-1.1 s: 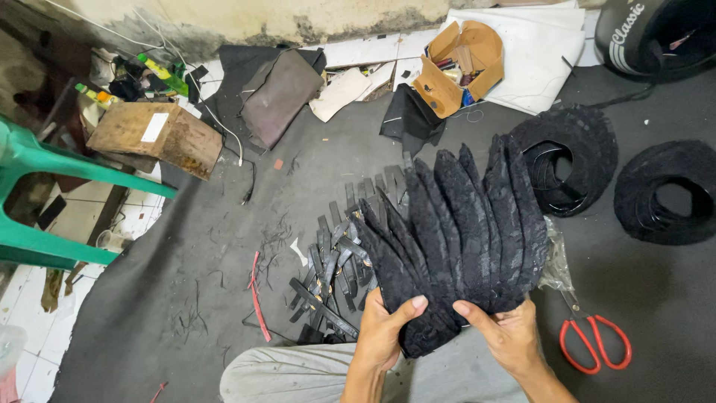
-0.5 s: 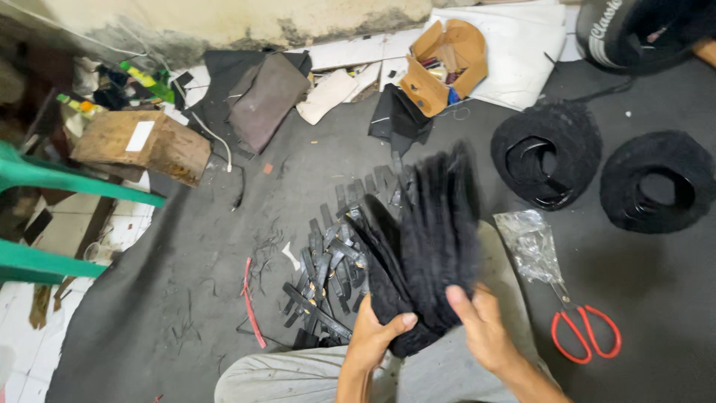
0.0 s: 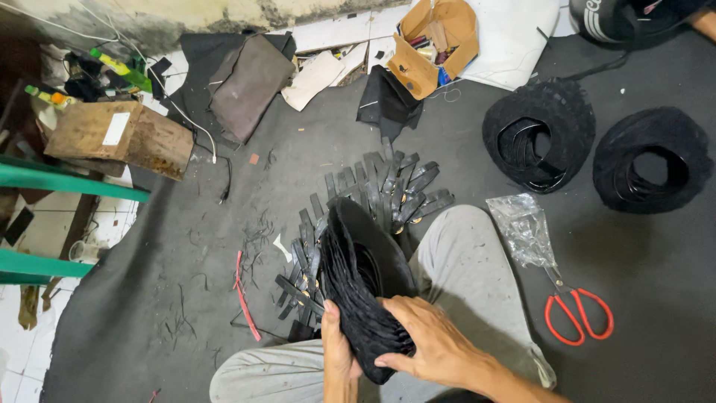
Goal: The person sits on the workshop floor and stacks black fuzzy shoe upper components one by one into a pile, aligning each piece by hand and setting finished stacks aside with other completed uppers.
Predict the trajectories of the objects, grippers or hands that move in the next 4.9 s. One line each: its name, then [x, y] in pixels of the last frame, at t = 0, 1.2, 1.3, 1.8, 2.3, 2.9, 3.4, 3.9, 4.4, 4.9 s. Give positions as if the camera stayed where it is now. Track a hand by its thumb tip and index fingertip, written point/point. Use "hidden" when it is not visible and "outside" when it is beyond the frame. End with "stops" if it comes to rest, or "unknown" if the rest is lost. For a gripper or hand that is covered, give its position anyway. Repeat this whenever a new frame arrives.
stack of black fuzzy shoe uppers: [364, 289] [128, 335] [103, 375] [182, 364] [255, 155] [302, 125] stops
stack of black fuzzy shoe uppers: [538, 134] [538, 134] [538, 134] [538, 134] [538, 134] [538, 134] [538, 134] [552, 120] [398, 234] [383, 239]
left hand: [328, 303]/[354, 293] [161, 352]/[146, 354] [139, 381]/[129, 385] [213, 372]/[199, 382] [277, 177]/[257, 177] [350, 169]/[341, 148] [380, 302]/[379, 283] [382, 284]/[381, 265] [396, 256]/[415, 231] [386, 290]/[399, 260]
right hand: [383, 356]/[384, 302] [474, 264]/[472, 253] [474, 255]/[471, 250] [468, 252]/[464, 251] [464, 255]/[457, 250] [486, 183]/[493, 150] [521, 176]/[527, 164] [534, 157]/[554, 116] [439, 288]/[446, 236] [441, 274]/[438, 245]

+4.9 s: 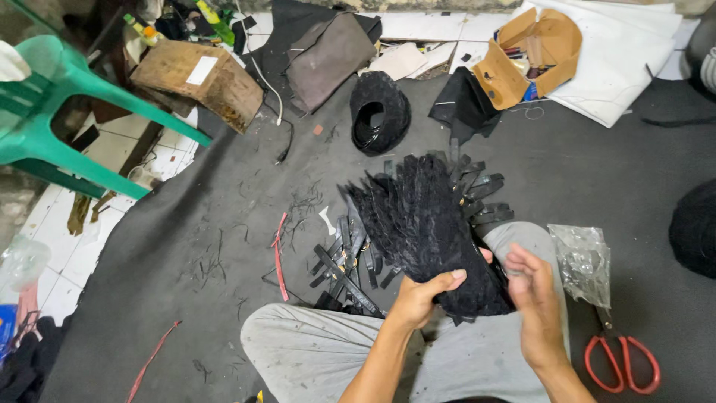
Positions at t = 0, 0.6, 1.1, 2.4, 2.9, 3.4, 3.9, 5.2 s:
stack of black fuzzy shoe uppers: [434, 235] [457, 265] [509, 237] [421, 205] [429, 211] [421, 213] [425, 212] [424, 219]
left hand: [461, 276]/[476, 252] [406, 276]/[442, 251] [428, 285]/[412, 251] [386, 249]/[406, 227] [398, 258]/[399, 224] [393, 257]/[405, 242] [392, 263]/[397, 235] [400, 254]/[404, 229]
right hand: [512, 277]/[511, 250] [518, 275]/[477, 272] [519, 284]/[526, 242] [458, 317]/[454, 299] [453, 322]/[449, 306] [454, 326]/[450, 298] [453, 329]/[444, 300] [443, 329]/[463, 271]

